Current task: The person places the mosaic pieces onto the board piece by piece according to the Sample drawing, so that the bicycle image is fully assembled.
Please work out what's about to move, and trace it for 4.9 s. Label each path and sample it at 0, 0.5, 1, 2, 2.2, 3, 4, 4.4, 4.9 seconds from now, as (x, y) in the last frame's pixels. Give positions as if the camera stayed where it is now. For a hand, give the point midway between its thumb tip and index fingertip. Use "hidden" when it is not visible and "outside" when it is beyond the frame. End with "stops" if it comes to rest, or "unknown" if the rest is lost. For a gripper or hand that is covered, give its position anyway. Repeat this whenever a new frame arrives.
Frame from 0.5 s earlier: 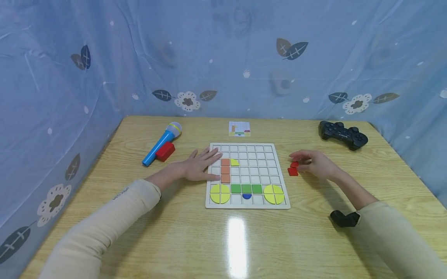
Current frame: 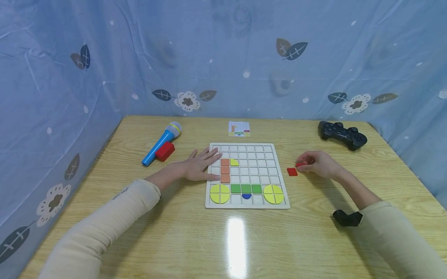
red quarter-circle mosaic piece: (300, 164) (293, 163) (275, 171) (266, 180) stops
right hand: (300, 167) (296, 162) (278, 168) (266, 170) (265, 171) (288, 156) (292, 174) (295, 175) (293, 171)

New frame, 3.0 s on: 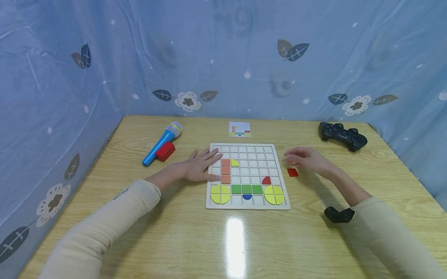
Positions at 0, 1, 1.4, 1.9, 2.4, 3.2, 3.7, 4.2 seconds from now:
red square mosaic piece: (293, 172) (293, 173) (294, 173) (292, 165) (285, 176) (278, 181) stops
right hand: (288, 157) (293, 174) (296, 176) (293, 171) (286, 174) (281, 175) (284, 169) (266, 157)

